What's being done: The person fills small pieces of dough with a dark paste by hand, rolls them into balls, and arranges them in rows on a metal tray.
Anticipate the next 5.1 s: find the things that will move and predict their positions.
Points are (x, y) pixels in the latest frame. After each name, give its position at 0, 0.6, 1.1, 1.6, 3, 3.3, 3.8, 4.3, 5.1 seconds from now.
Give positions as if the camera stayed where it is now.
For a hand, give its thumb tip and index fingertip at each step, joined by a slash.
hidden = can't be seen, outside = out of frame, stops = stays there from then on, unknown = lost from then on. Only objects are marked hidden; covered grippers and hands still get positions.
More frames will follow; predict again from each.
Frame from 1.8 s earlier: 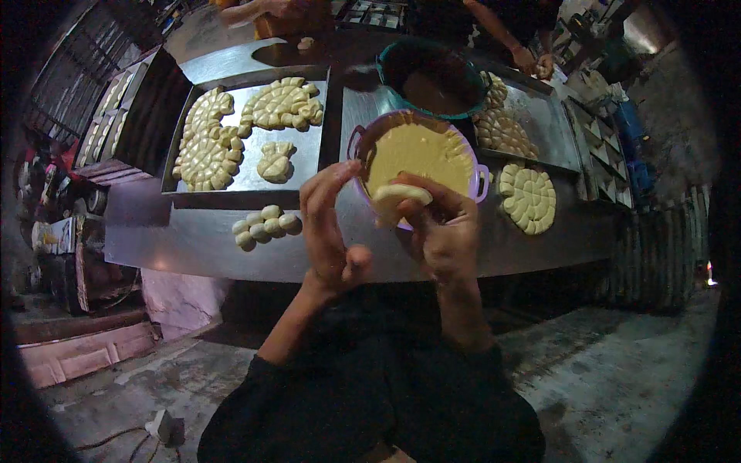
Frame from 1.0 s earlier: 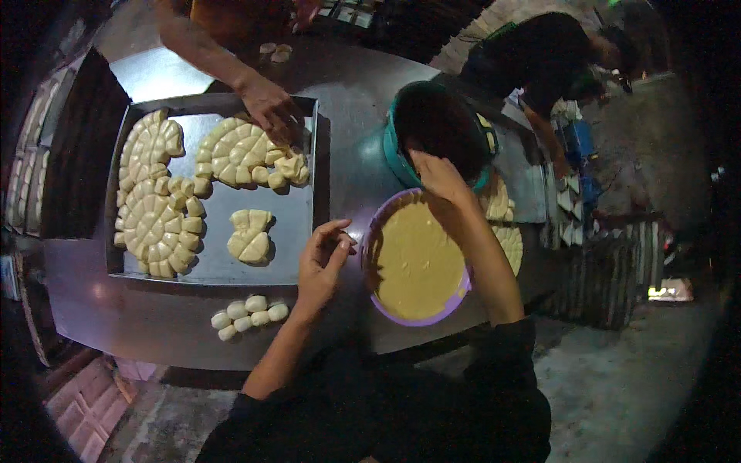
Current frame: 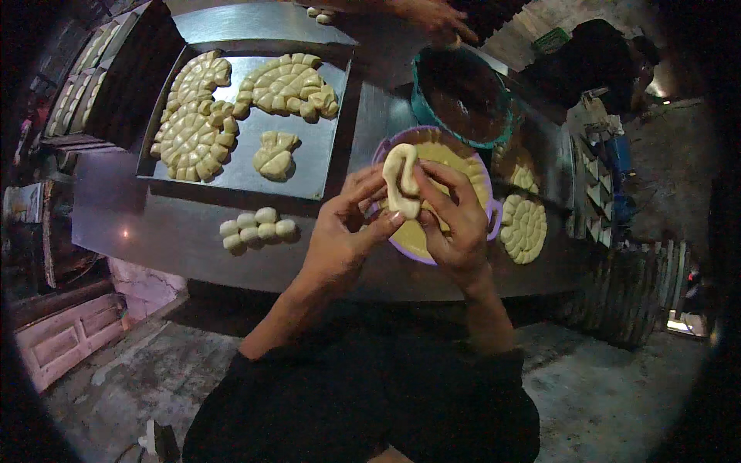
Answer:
small dough piece: (402, 181) (381, 340) (317, 343) (262, 282) hidden hidden hidden hidden hidden
double row of dough balls: (257, 230) (257, 230) (257, 230) (257, 230) (249, 226) (237, 225) (126, 145) (134, 35) (124, 36)
left hand: (402, 217)/(398, 170) (368, 320)/(380, 305) (308, 326)/(314, 299) (259, 269)/(264, 272) (244, 244)/(238, 217) (241, 230)/(235, 204) (112, 184)/(123, 172) (104, 222)/(108, 215) (162, 213)/(165, 202)
right hand: (412, 211)/(415, 175) (392, 355)/(387, 361) (327, 363)/(313, 347) (249, 291)/(257, 259) (262, 248)/(241, 229) (251, 229)/(239, 220) (135, 105)/(118, 132) (131, 13)/(139, 19) (258, 111)/(271, 115)

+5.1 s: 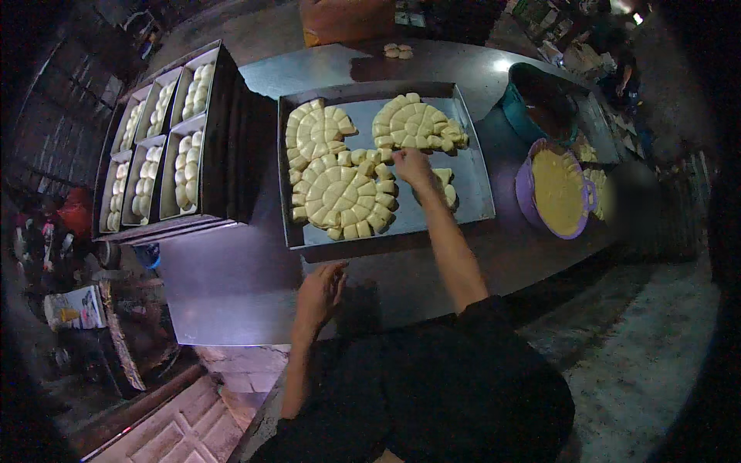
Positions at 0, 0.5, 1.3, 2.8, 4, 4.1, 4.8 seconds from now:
small dough piece: (394, 156) (483, 250) hidden (581, 204) (582, 306) (569, 309) (448, 279)
left hand: (343, 277)/(344, 264) (464, 276)/(463, 257) (586, 293)/(599, 249) (568, 199)/(569, 196) (578, 303)/(575, 288) (560, 301)/(555, 289) (422, 277)/(420, 268)
right hand: (389, 155)/(399, 155) (486, 262)/(499, 224) (593, 242)/(581, 210) (595, 202)/(582, 187) (585, 311)/(589, 298) (575, 320)/(579, 309) (451, 281)/(448, 266)

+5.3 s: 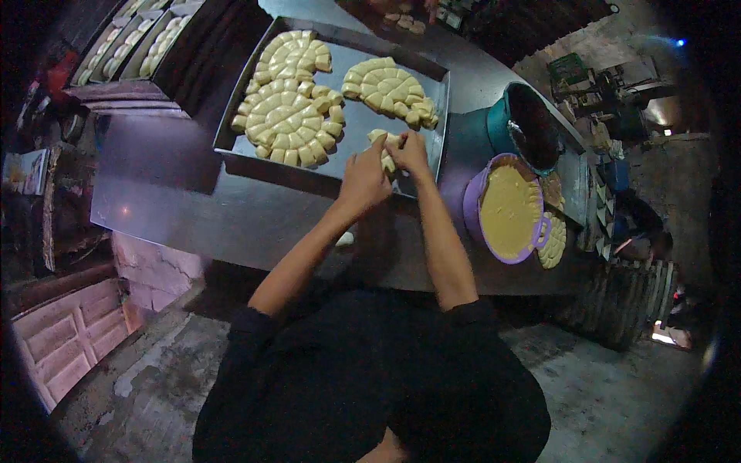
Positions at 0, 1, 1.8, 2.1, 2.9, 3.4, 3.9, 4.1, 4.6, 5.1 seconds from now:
small dough piece: (393, 140) (553, 276) (524, 191) (524, 192) (524, 195) (561, 268) (542, 316) (541, 322) (439, 283) (339, 230)
left hand: (385, 175)/(381, 139) (540, 278)/(545, 262) (523, 218)/(487, 152) (473, 184)/(475, 182) (497, 180)/(504, 184) (554, 277)/(554, 246) (537, 295)/(531, 285) (541, 320)/(539, 301) (431, 273)/(434, 266) (298, 233)/(299, 225)
right hand: (388, 147)/(401, 138) (543, 282)/(544, 257) (537, 193)/(522, 162) (519, 136)/(515, 131) (537, 206)/(530, 184) (552, 278)/(562, 265) (543, 317)/(550, 315) (535, 311)/(545, 309) (438, 295)/(443, 268) (351, 229)/(345, 220)

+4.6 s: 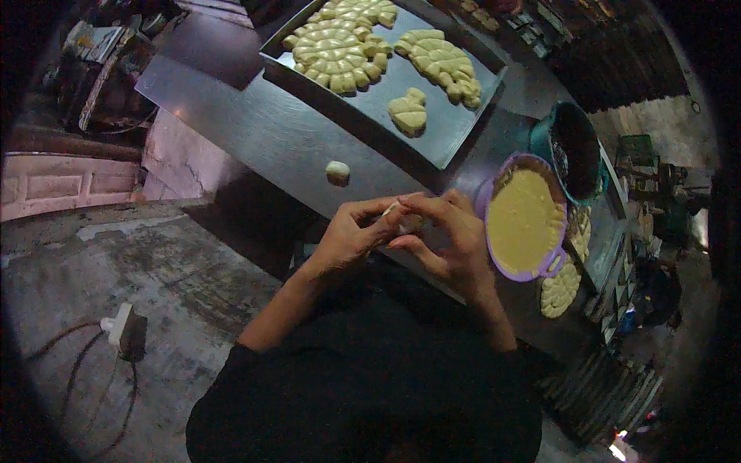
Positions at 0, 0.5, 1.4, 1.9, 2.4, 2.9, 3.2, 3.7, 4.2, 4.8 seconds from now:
small dough piece: (403, 218) (338, 159) stops
small dough piece: hidden hidden hidden (435, 142) (433, 120) (547, 276) (567, 296) (522, 186) (537, 174) (549, 165)
left hand: (402, 210)/(411, 212) (298, 146)/(304, 142) (411, 131)/(409, 123) (426, 225)/(424, 213) (401, 149)/(400, 138) (526, 261)/(526, 242) (543, 271)/(549, 259) (508, 212)/(523, 179) (498, 146)/(504, 146) (524, 144)/(534, 163)
right hand: (400, 237)/(410, 193) (351, 166)/(350, 155) (446, 101)/(463, 97) (444, 163)/(446, 157) (420, 125)/(431, 118) (541, 274)/(556, 238) (544, 296)/(567, 276) (509, 197)/(534, 157) (552, 146)/(545, 156) (565, 181)/(556, 160)

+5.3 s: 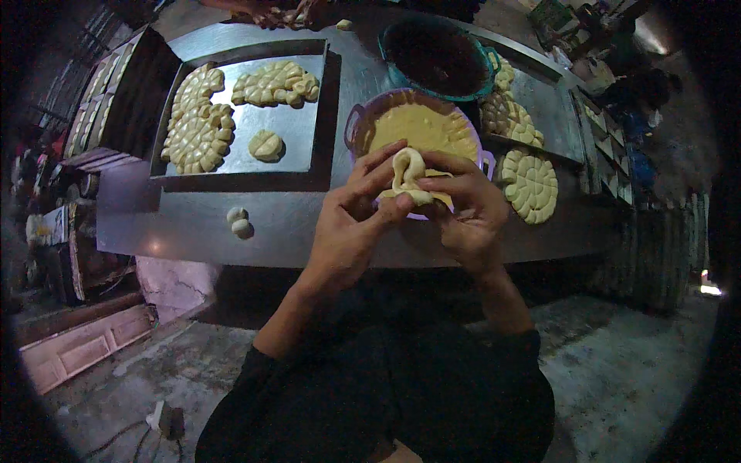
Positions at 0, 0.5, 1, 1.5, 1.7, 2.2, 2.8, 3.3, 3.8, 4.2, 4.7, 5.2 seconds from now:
small dough piece: (409, 179) (397, 262) (308, 257) (252, 251) (257, 223) stops
small dough piece: hidden hidden hidden hidden hidden hidden (292, 104) (332, 212) (340, 250) (386, 61) (424, 78) (356, 128)
left hand: (411, 203)/(411, 156) (383, 235)/(393, 223) (301, 241)/(312, 222) (254, 242)/(255, 234) (241, 233)/(224, 212) (253, 239)/(246, 204) (226, 227)/(220, 210) (311, 213)/(314, 205) (348, 296)/(372, 229) (354, 155)/(348, 137) (318, 123)/(329, 124) (319, 118)/(351, 123)
right hand: (418, 207)/(421, 172) (411, 275)/(404, 265) (319, 277)/(299, 233) (252, 258)/(257, 232) (263, 232)/(263, 214) (264, 237)/(251, 208) (289, 110)/(291, 93) (333, 226)/(331, 196) (352, 244)/(363, 179) (386, 59)/(386, 44) (429, 59)/(425, 65) (377, 119)/(373, 109)

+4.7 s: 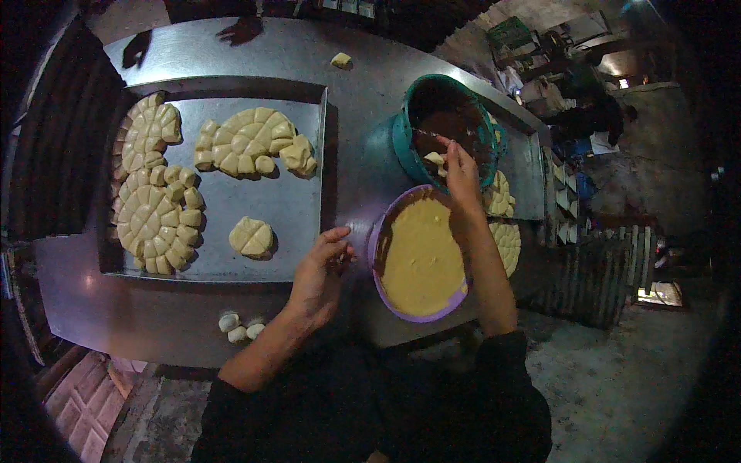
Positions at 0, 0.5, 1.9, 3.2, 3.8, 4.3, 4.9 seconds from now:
small dough piece: (438, 162) (415, 285) (416, 412) (252, 318) hidden hidden hidden
small dough piece: hidden hidden hidden hidden (269, 234) (454, 346) hidden
left hand: (342, 239)/(347, 231) (377, 273)/(399, 264) (406, 398)/(402, 378) (245, 336)/(238, 310) (251, 233)/(249, 206) (440, 355)/(437, 332) (494, 403)/(504, 366)
right hand: (451, 145)/(438, 143) (443, 283)/(436, 265) (423, 420)/(426, 424) (261, 333)/(240, 302) (263, 237)/(275, 233) (452, 358)/(468, 335) (495, 364)/(496, 304)

